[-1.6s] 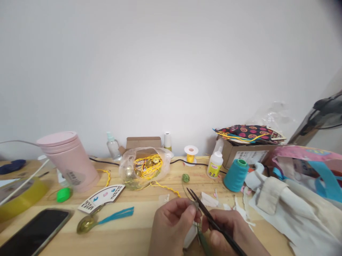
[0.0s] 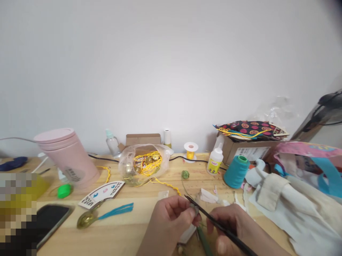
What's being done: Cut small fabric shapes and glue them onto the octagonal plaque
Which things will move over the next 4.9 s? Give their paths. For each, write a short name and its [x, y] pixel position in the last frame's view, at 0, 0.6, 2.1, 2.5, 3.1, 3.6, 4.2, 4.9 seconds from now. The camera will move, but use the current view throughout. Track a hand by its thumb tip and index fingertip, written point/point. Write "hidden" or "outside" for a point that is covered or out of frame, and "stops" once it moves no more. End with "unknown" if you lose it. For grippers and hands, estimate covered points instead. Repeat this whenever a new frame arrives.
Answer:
black scissors: [213, 221] [214, 223] [224, 205] [228, 204] [222, 209] [215, 210] [226, 204] [211, 212]
small gray fabric piece: [195, 209] [193, 208] hidden [204, 215] [204, 218] [200, 212] [206, 213] [192, 201]
left hand: [199, 209]/[197, 220] [196, 207]/[195, 218] [191, 215]/[196, 214] [209, 216]/[208, 214] [208, 215]/[204, 221] [204, 211]/[199, 220] [211, 217]/[211, 215] [197, 200]/[200, 206]
right hand: [217, 249]/[213, 243] [213, 252]/[207, 237] [208, 211]/[207, 200] [210, 208]/[209, 196] [204, 216]/[205, 204] [210, 235]/[202, 216] [208, 207]/[208, 200] [207, 234]/[194, 218]

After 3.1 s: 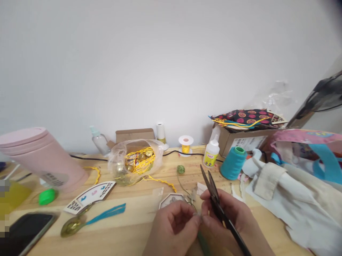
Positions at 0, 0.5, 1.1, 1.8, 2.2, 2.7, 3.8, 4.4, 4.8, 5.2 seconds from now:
black scissors: [219, 206] [211, 208] [222, 200] [206, 213] [204, 212] [204, 215] [214, 216] [217, 218] [216, 204] [218, 205]
small gray fabric piece: [199, 217] [195, 212] [202, 211] [186, 200] [189, 200] [187, 203] [190, 208] [190, 210] [195, 215] [203, 223]
left hand: [203, 213]/[199, 220] [198, 212]/[193, 221] [207, 216]/[206, 212] [191, 199]/[195, 205] [195, 200]/[196, 208] [195, 199]/[195, 215] [195, 208]/[194, 212] [198, 209]/[196, 215] [201, 213]/[198, 222] [203, 215]/[205, 227]
right hand: [199, 215]/[200, 202] [205, 238]/[198, 214] [204, 204]/[204, 196] [201, 240]/[188, 219] [200, 234]/[191, 223] [201, 233]/[201, 239] [206, 255]/[203, 215] [207, 252]/[211, 227] [203, 225]/[201, 209] [205, 217]/[201, 207]

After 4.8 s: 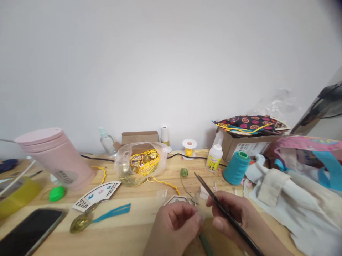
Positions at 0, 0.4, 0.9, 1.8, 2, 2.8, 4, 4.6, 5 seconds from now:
black scissors: [220, 207] [222, 208] [225, 203] [206, 214] [206, 215] [206, 217] [225, 203] [218, 208] [210, 217]
small gray fabric piece: [200, 217] [207, 225] [204, 210] [192, 201] [192, 201] [191, 202] [206, 216] [195, 206] [194, 206]
left hand: [206, 214]/[203, 224] [208, 217]/[209, 229] [208, 209]/[209, 218] [198, 202]/[197, 205] [198, 202]/[197, 206] [195, 203]/[195, 211] [211, 217]/[210, 221] [194, 206]/[195, 207] [195, 205]/[197, 209]
right hand: [208, 227]/[206, 211] [209, 219]/[205, 209] [204, 209]/[207, 198] [205, 235]/[189, 222] [206, 236]/[189, 225] [202, 237]/[199, 240] [207, 211]/[209, 200] [215, 236]/[202, 207] [222, 249]/[192, 219]

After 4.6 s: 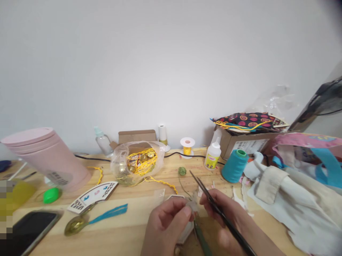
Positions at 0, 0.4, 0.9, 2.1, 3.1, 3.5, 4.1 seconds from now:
black scissors: [215, 207] [207, 217] [207, 218] [219, 207] [221, 206] [222, 202] [212, 207]
small gray fabric piece: [192, 206] [191, 206] [193, 206] [204, 226] [203, 222] [203, 217] [191, 201]
left hand: [191, 206]/[192, 207] [192, 205]/[194, 208] [194, 208]/[196, 213] [204, 221]/[205, 231] [206, 217]/[203, 226] [202, 211]/[205, 220] [191, 201]/[191, 204]
right hand: [212, 237]/[199, 206] [218, 251]/[189, 219] [211, 252]/[190, 230] [206, 225]/[203, 209] [207, 217]/[205, 202] [203, 212]/[206, 198] [207, 237]/[196, 208]

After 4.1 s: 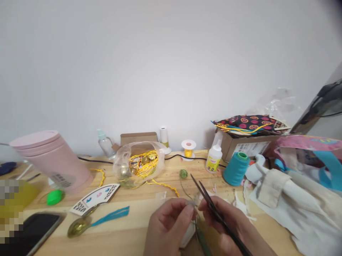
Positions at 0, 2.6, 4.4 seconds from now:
black scissors: [214, 210] [211, 222] [212, 226]
small gray fabric piece: [192, 204] [188, 208] [191, 215]
left hand: [192, 204]/[193, 207] [189, 206]/[189, 212] [196, 215]/[196, 225]
right hand: [208, 241]/[197, 212] [213, 248]/[214, 255] outside/[210, 250]

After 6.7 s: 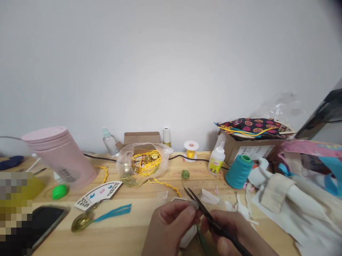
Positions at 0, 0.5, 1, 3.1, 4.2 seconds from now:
black scissors: [212, 220] [227, 205] [226, 208] hidden [225, 212]
small gray fabric piece: [195, 206] [197, 208] [207, 218] [172, 218] [172, 218]
green pen-shaped craft tool: [204, 243] [204, 243] [204, 243] [204, 243] [239, 249]
left hand: [198, 206]/[196, 207] [198, 208]/[198, 209] [208, 222]/[210, 219] [164, 223]/[172, 218] [166, 221]/[169, 211]
right hand: [217, 244]/[203, 242] [211, 211]/[210, 205] [210, 218]/[210, 203] unknown

